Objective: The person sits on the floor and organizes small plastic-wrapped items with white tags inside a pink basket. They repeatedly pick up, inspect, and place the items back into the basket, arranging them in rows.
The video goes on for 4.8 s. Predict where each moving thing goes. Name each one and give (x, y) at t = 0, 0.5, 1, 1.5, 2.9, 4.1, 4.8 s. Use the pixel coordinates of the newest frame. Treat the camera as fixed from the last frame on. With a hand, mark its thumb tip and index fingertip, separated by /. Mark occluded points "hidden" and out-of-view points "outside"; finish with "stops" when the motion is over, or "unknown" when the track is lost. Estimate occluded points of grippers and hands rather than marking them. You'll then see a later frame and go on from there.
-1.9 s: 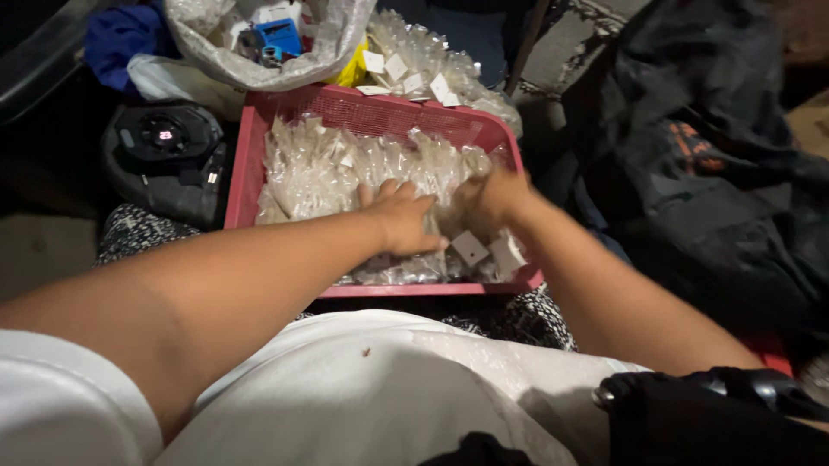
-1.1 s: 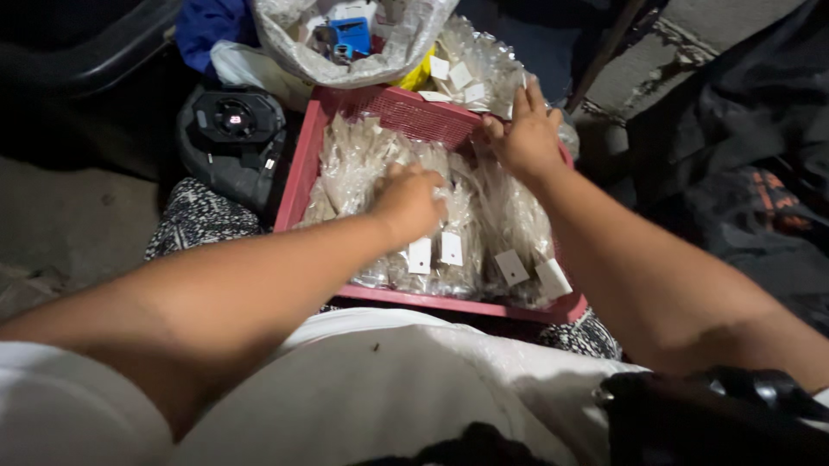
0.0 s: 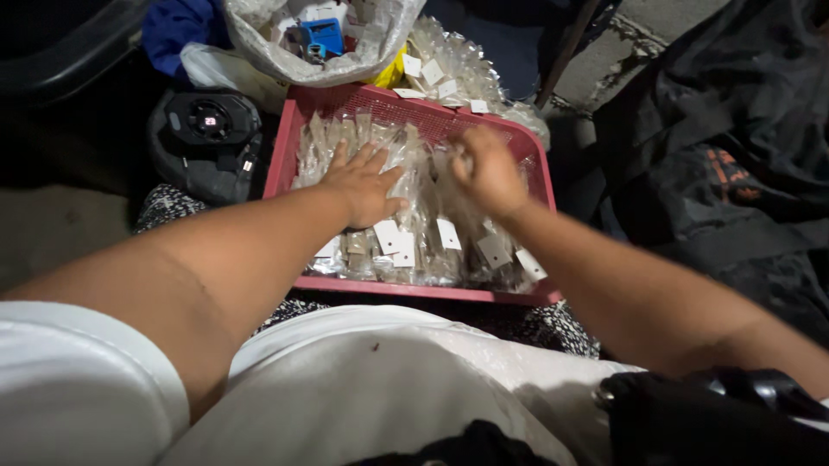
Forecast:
clear plastic bundle with white tag: (510, 114) (513, 116) (516, 119) (512, 125) (434, 184) stops
clear plastic bundle with white tag: hidden hidden hidden (465, 69) (465, 69) (490, 172) (497, 195)
left hand: (403, 203)/(402, 166) (405, 203)/(401, 164) (405, 203)/(401, 165) (406, 203)/(403, 158) (463, 138)/(454, 102) (497, 291)/(514, 244) (488, 108)/(465, 92)
right hand: (454, 161)/(452, 143) (489, 139)/(479, 127) (464, 144)/(469, 118) (478, 138)/(476, 126) (490, 197)/(489, 190) (509, 219)/(498, 190) (487, 215)/(490, 197)

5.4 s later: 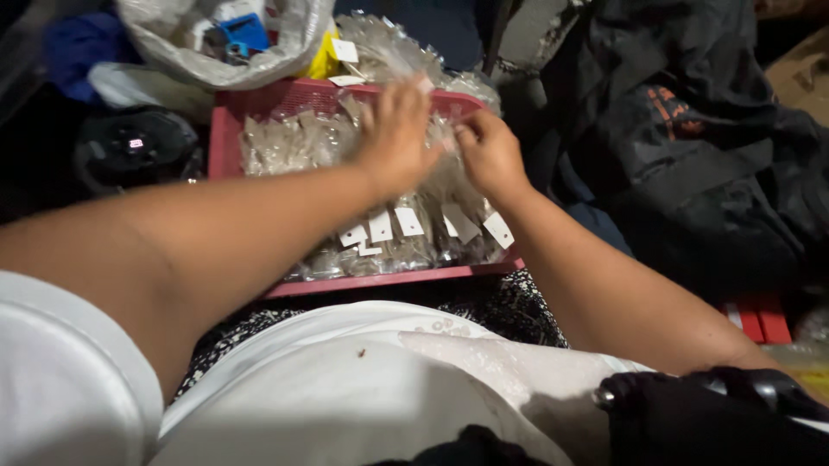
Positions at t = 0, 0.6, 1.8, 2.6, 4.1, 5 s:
clear plastic bundle with white tag: (412, 75) (472, 169) (446, 166) hidden hidden hidden
clear plastic bundle with white tag: hidden (387, 55) (378, 34) (400, 93) (421, 163) hidden
clear plastic bundle with white tag: hidden hidden hidden hidden (382, 54) (304, 126)
left hand: (446, 148)/(421, 95) (490, 294)/(513, 251) (361, 71)/(366, 63) (422, 192)/(423, 169) (379, 69)/(376, 61) (293, 108)/(291, 97)
right hand: (457, 126)/(455, 125) (478, 183)/(499, 128) (474, 149)/(481, 133) (415, 132)/(413, 119) (383, 189)/(370, 179) (318, 175)/(312, 144)

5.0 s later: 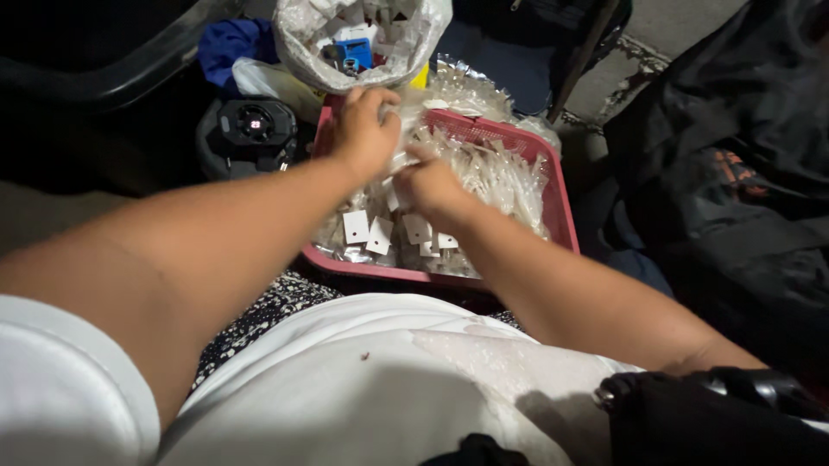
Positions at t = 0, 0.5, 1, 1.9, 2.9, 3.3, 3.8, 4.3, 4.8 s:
clear plastic bundle with white tag: (402, 129) (370, 177) (370, 188) hidden hidden hidden hidden hidden hidden
clear plastic bundle with white tag: (460, 91) (460, 91) (460, 91) (474, 122) (432, 194) (430, 198) (430, 198) hidden hidden
clear plastic bundle with white tag: hidden hidden hidden hidden (478, 98) (478, 98) (483, 90) (500, 117) (483, 163)
left hand: (394, 113)/(395, 104) (392, 164)/(389, 128) (430, 137)/(446, 119) (453, 217)/(457, 192) (432, 186)/(439, 153) (428, 195)/(427, 174) (503, 143)/(482, 128) (510, 179)/(514, 129) (486, 218)/(494, 204)
right hand: (398, 175)/(398, 148) (405, 193)/(392, 180) (479, 185)/(470, 177) (473, 154)/(453, 160) (438, 218)/(442, 196) (453, 197)/(457, 196) (460, 211)/(460, 211) (518, 157)/(501, 156) (484, 199)/(494, 170)

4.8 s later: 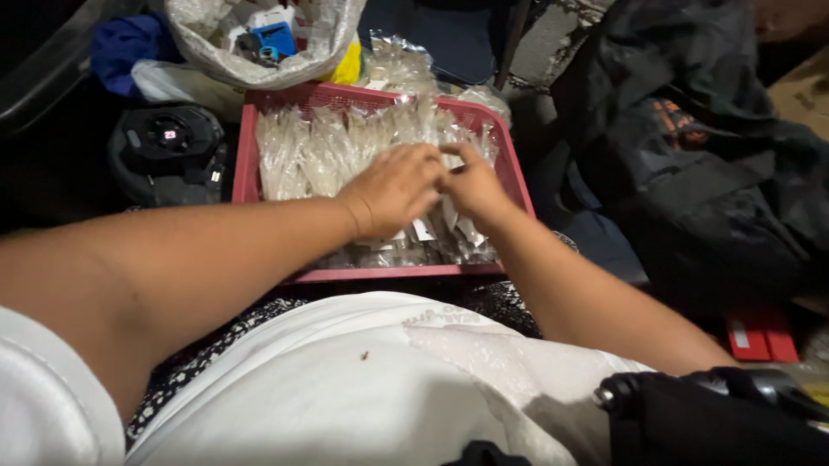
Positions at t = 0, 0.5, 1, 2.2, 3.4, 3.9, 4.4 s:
clear plastic bundle with white tag: (421, 142) (426, 180) (426, 180) (426, 180) hidden hidden hidden
clear plastic bundle with white tag: (399, 67) (399, 67) (399, 67) (465, 65) (469, 176) (467, 181) hidden
left hand: (433, 199)/(440, 183) (420, 199)/(421, 146) (417, 206)/(421, 149) (474, 75)/(475, 63) (431, 102)/(416, 82) (422, 83)/(389, 85) (394, 61)/(383, 53)
right hand: (432, 178)/(438, 146) (425, 194)/(438, 148) (417, 210)/(441, 166) (497, 120)/(490, 121) (467, 183)/(508, 155) (439, 193)/(456, 153) (452, 156)/(473, 124)

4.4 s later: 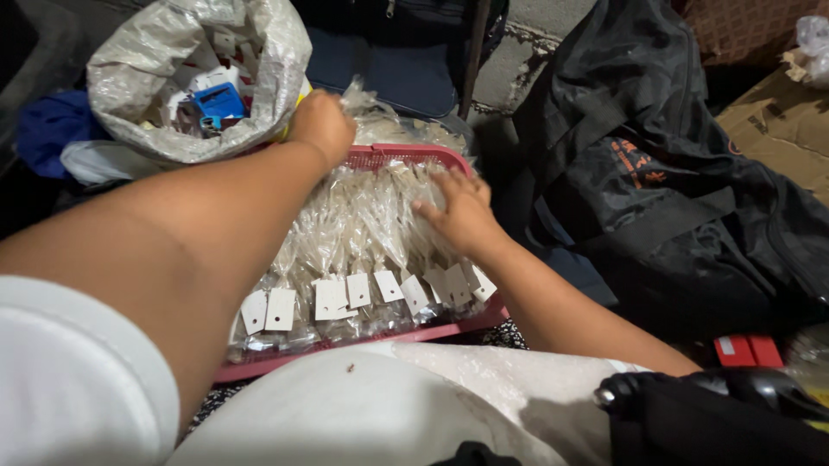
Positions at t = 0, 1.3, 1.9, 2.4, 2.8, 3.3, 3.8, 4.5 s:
clear plastic bundle with white tag: (352, 114) (399, 214) (401, 222) (401, 222) (401, 222) hidden hidden hidden
clear plastic bundle with white tag: hidden (363, 124) (363, 124) (363, 124) (365, 116) (384, 135) (401, 156) (363, 226)
clear plastic bundle with white tag: hidden (339, 118) (339, 118) (339, 118) (345, 113) (359, 129) (361, 150) (329, 143)
left hand: (348, 119)/(336, 112) (386, 250)/(378, 202) (345, 143)/(339, 132) (336, 140)/(325, 136) (333, 115)/(326, 114) (374, 142)/(380, 142) (385, 170)/(378, 170) (335, 157)/(334, 136)
right hand: (417, 206)/(434, 171) (397, 230)/(404, 188) (420, 196)/(435, 170) (424, 200)/(435, 176) (424, 200)/(433, 181) (417, 165)/(413, 150) (406, 177)/(404, 159) (366, 270)/(357, 230)

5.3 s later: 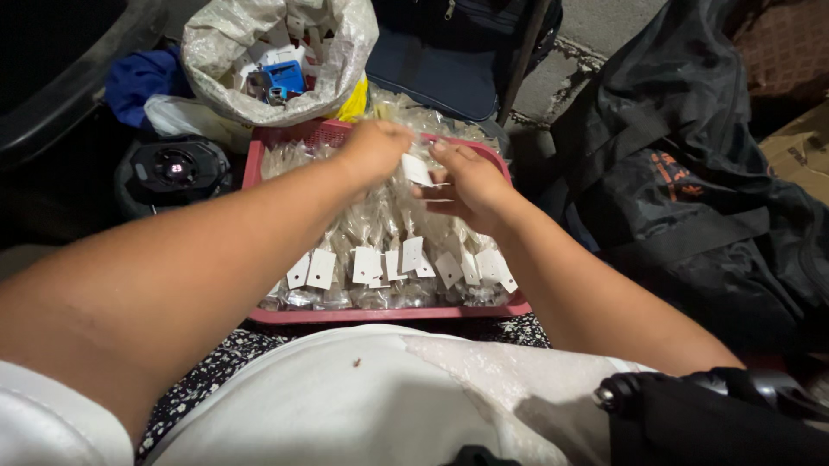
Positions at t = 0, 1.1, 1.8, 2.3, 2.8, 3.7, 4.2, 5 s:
clear plastic bundle with white tag: (408, 140) (360, 219) (359, 228) stops
clear plastic bundle with white tag: hidden hidden hidden (412, 101) (410, 86) (315, 187) (312, 226) (312, 226)
left hand: (410, 142)/(418, 141) (376, 200)/(375, 167) (400, 147)/(396, 141) (403, 134)/(397, 134) (389, 99)/(388, 96) (341, 251)/(323, 241) (360, 174)/(333, 151) (384, 185)/(353, 167)
right hand: (438, 156)/(426, 163) (349, 260)/(346, 234) (413, 207)/(421, 198) (445, 170)/(449, 174) (443, 176)/(445, 180) (403, 197)/(402, 200) (418, 195)/(420, 190) (417, 204)/(429, 185)

